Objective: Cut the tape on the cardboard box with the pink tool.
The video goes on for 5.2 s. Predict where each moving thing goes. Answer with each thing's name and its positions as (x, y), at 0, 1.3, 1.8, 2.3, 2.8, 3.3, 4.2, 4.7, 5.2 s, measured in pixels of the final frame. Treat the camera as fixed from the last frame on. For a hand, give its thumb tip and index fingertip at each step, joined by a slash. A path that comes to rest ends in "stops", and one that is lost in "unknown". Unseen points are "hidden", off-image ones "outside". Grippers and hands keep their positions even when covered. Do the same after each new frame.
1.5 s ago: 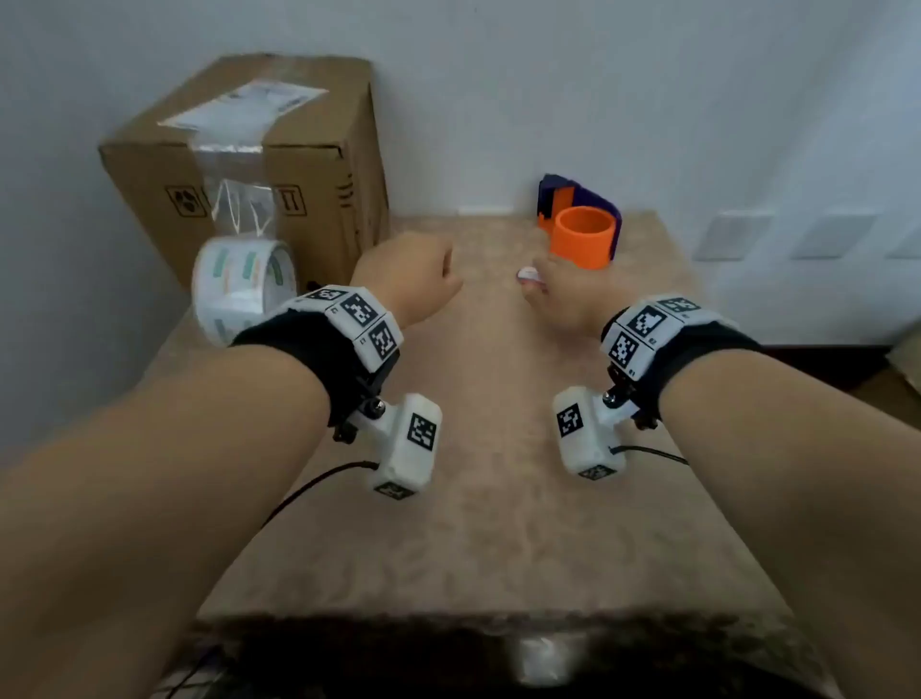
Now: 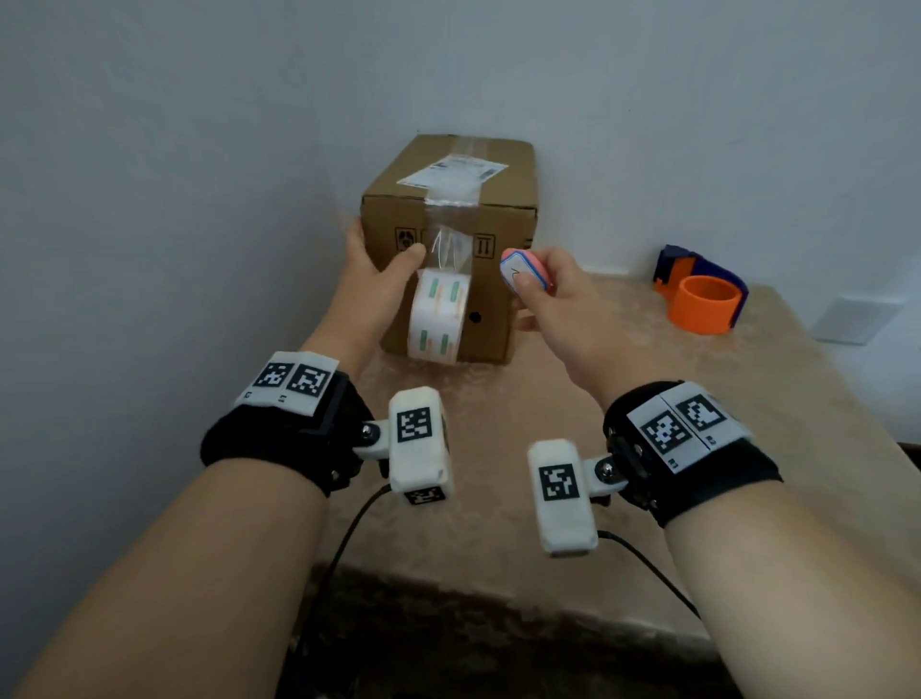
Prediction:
clear tape roll: (439, 316) (484, 354) (476, 345) (479, 348) (481, 353) (484, 345) (475, 368) (506, 385) (656, 380)
small pink cutter: (525, 271) (573, 287) (566, 278) (501, 247) (490, 249) (484, 279) (516, 297) (636, 324) (744, 394)
left hand: (417, 246)/(367, 212) (483, 284)/(466, 273) (471, 276)/(477, 282) (482, 283)/(484, 286) (483, 290)/(483, 301) (463, 289)/(463, 291) (462, 301)/(469, 310) (516, 318)/(531, 329) (670, 347)/(677, 339)
right hand: (519, 271)/(511, 260) (571, 262)/(547, 259) (553, 265)/(537, 251) (499, 246)/(490, 244) (492, 241)/(489, 238) (498, 282)/(488, 272) (532, 297)/(527, 294) (629, 315)/(626, 301) (728, 383)/(730, 378)

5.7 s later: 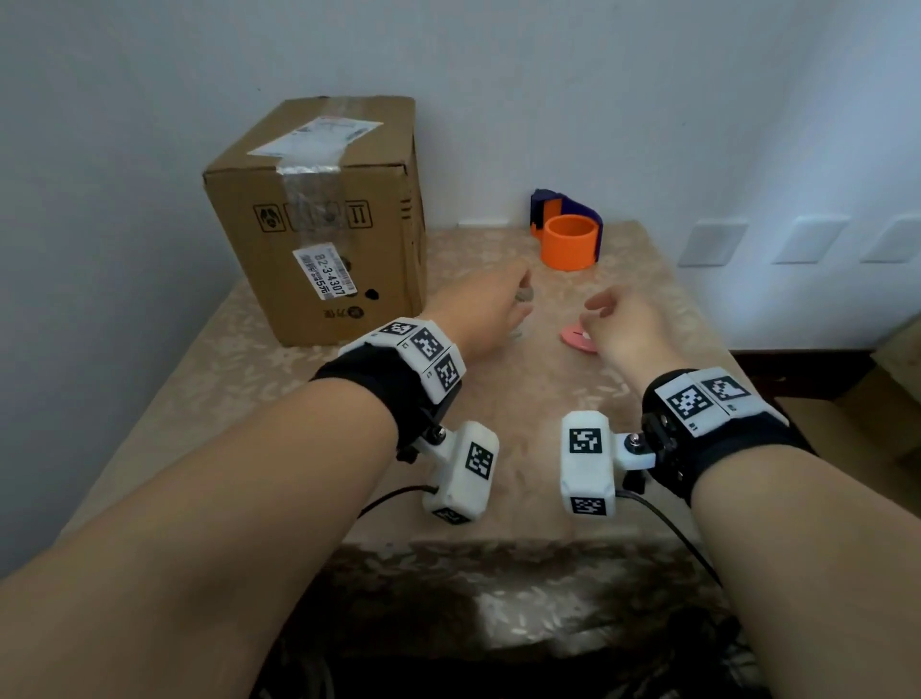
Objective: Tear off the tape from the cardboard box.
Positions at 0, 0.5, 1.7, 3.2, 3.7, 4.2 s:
clear tape roll: (517, 320) (479, 310) stops
left hand: (530, 298)/(526, 283) (358, 228)/(365, 220) (307, 234)/(309, 249) (291, 238)/(273, 263) (315, 167)/(309, 159) (329, 247)/(307, 174)
right hand: (594, 311)/(591, 303) (450, 264)/(442, 252) (316, 187)/(328, 158) (300, 204)/(346, 172) (330, 193)/(344, 169) (330, 254)/(339, 173)

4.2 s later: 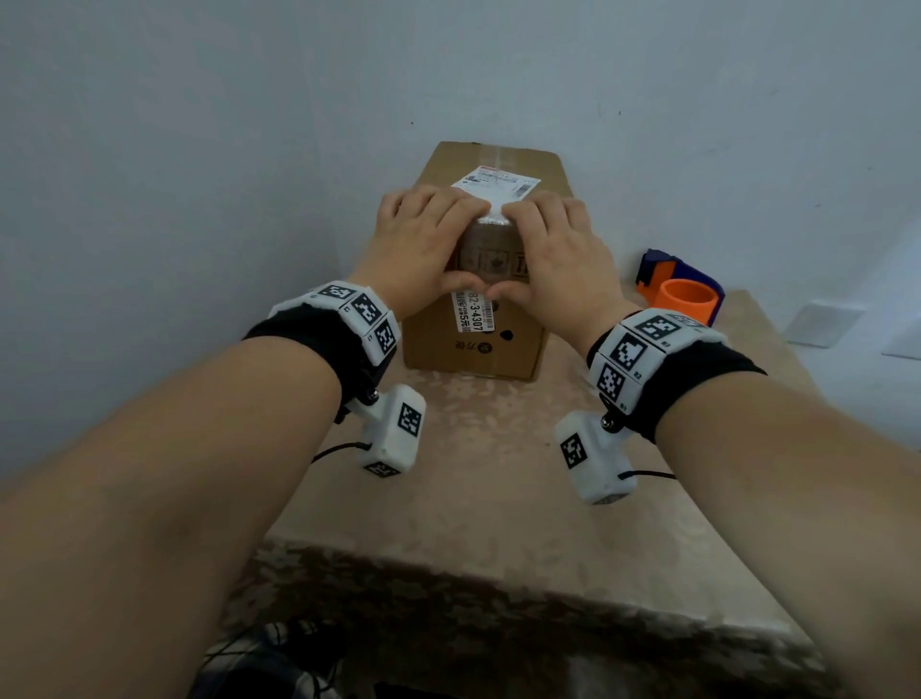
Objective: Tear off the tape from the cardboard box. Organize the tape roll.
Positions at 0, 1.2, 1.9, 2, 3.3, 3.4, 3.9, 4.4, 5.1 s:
clear tape roll: (611, 364) (611, 364) (611, 364) (611, 364) (562, 375) (558, 372) (558, 383) (552, 366) (579, 342)
left hand: (487, 285)/(476, 215) (423, 204)/(424, 182) (576, 278)/(575, 269) (598, 303)/(595, 296) (569, 355)/(576, 356) (565, 351)/(572, 354) (562, 369)/(571, 365) (528, 321)/(550, 334) (572, 336)/(584, 337)
right hand: (487, 292)/(509, 219) (458, 236)/(456, 203) (650, 314)/(633, 282) (679, 333)/(665, 301) (578, 372)/(599, 334) (580, 365)/(595, 333) (564, 386)/(593, 349) (577, 347)/(576, 357) (616, 307)/(620, 309)

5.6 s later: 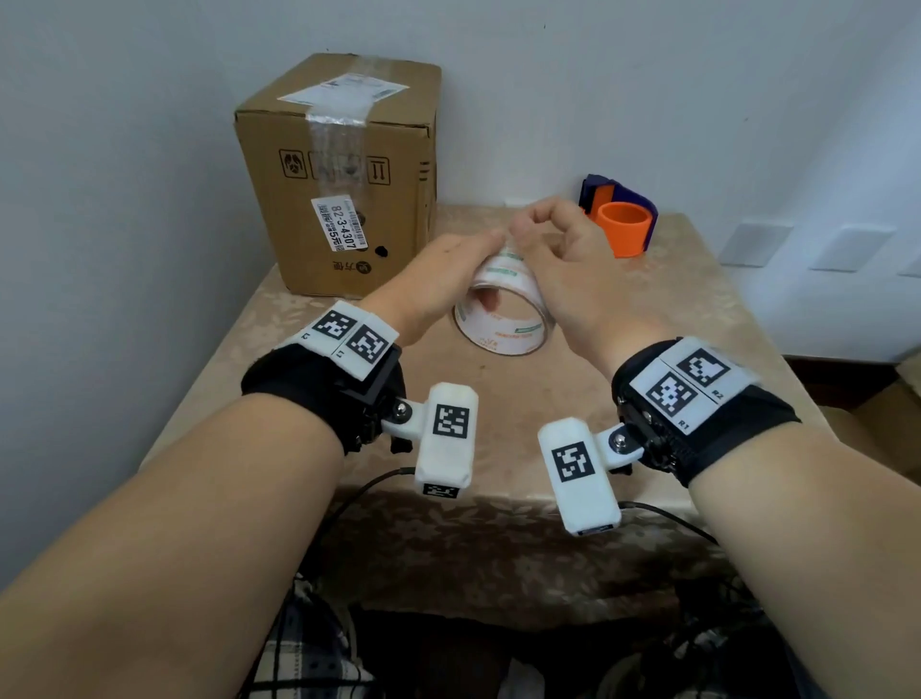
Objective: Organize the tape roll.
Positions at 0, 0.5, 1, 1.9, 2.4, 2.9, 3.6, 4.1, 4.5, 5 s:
clear tape roll: (502, 303) (486, 293) (487, 294) (474, 287) (483, 296) (476, 292) (492, 307) (477, 313) (484, 314) (479, 306)
left hand: (501, 231)/(516, 270) (469, 243)/(466, 262) (470, 244)/(465, 264) (466, 240)/(452, 262) (466, 251)/(457, 270) (459, 246)/(450, 263) (500, 276)/(493, 293) (502, 300)/(499, 290) (505, 315)/(506, 310) (495, 298)/(498, 299)
right hand: (515, 217)/(513, 232) (536, 192)/(520, 239) (542, 194)/(513, 240) (517, 199)/(493, 234) (538, 199)/(523, 218) (521, 202)/(483, 216) (505, 262)/(493, 259) (512, 289)/(514, 288) (521, 297)/(524, 300) (511, 276)/(506, 283)

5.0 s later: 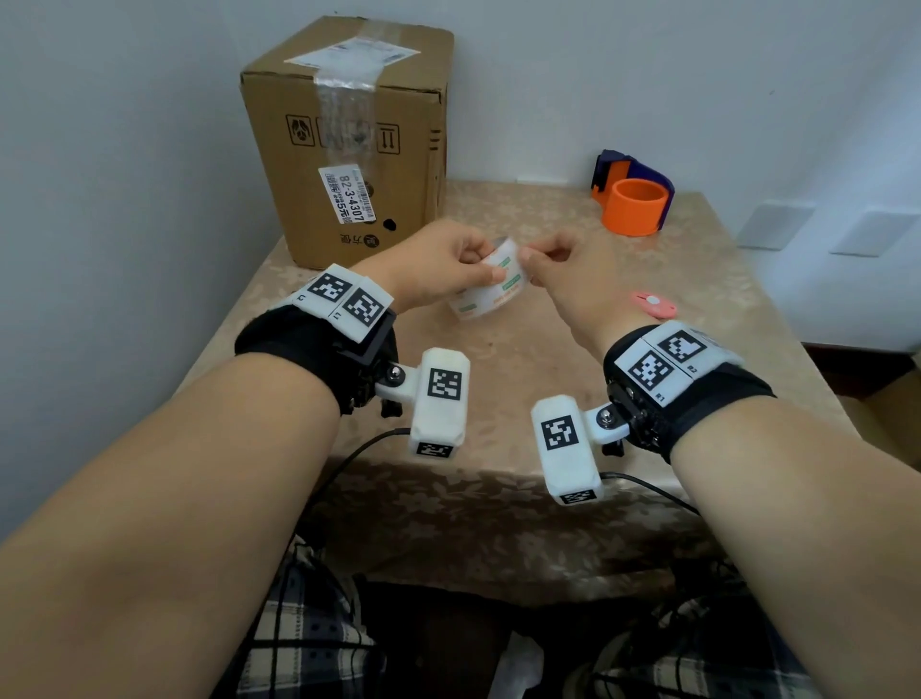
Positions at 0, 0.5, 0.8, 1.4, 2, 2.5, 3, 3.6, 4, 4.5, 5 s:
clear tape roll: (488, 281) (488, 283) (484, 282) (478, 274) (482, 272) (480, 276) (475, 282) (471, 284) (468, 283) (473, 285) (478, 280)
left hand: (504, 273)/(508, 274) (504, 275)/(504, 277) (501, 272)/(502, 274) (497, 257)/(473, 267) (498, 258)/(479, 260) (497, 260)/(501, 245) (498, 255)/(505, 237) (504, 248)/(505, 266) (505, 241)/(499, 269) (506, 240)/(507, 264) (501, 237)/(498, 229)
right hand: (521, 251)/(516, 258) (530, 250)/(529, 260) (513, 254)/(517, 241) (524, 229)/(524, 232) (543, 229)/(543, 222) (525, 243)/(518, 215) (528, 240)/(520, 242) (538, 225)/(527, 238) (534, 226)/(518, 232) (517, 230)/(510, 214) (494, 232)/(491, 229)

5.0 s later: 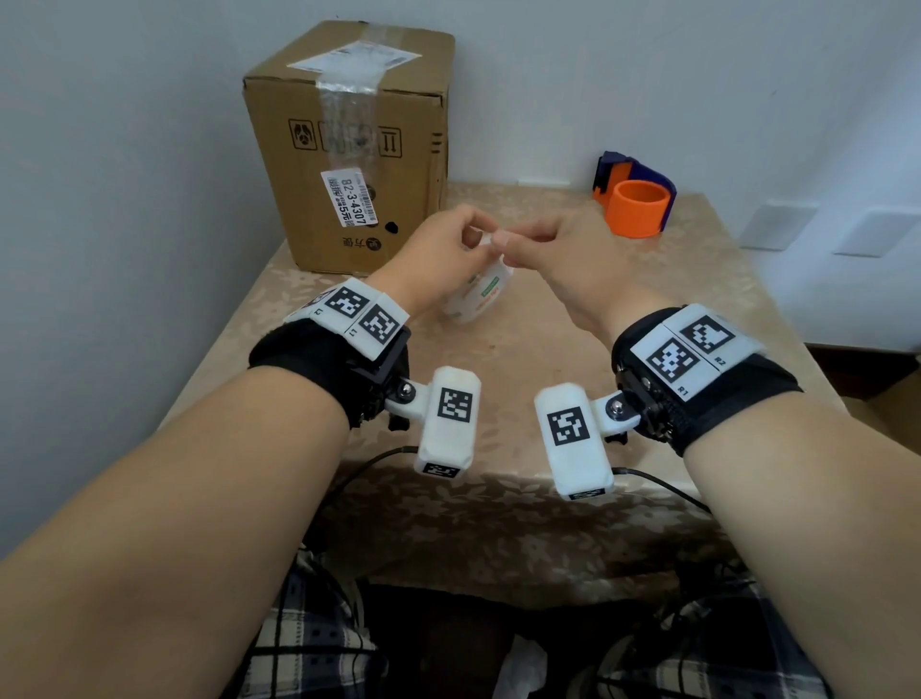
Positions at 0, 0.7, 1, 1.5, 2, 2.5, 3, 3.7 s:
clear tape roll: (481, 282) (482, 279) (488, 284) (483, 273) (511, 277) (542, 240) (517, 220) (504, 195)
small pink cutter: hidden hidden (666, 302) (666, 302) (651, 299) (637, 296) (623, 292) (581, 203)
left hand: (504, 239)/(501, 232) (492, 255)/(502, 233) (505, 256)/(503, 232) (498, 248)/(484, 264) (517, 266)/(514, 266) (541, 233)/(531, 238) (515, 222)/(518, 234) (510, 200)/(519, 205)
right hand: (496, 235)/(493, 232) (518, 238)/(513, 219) (521, 242)/(515, 240) (517, 234)/(511, 235) (546, 236)/(534, 238) (627, 238)/(625, 206) (624, 305)/(631, 312) (578, 214)/(594, 224)

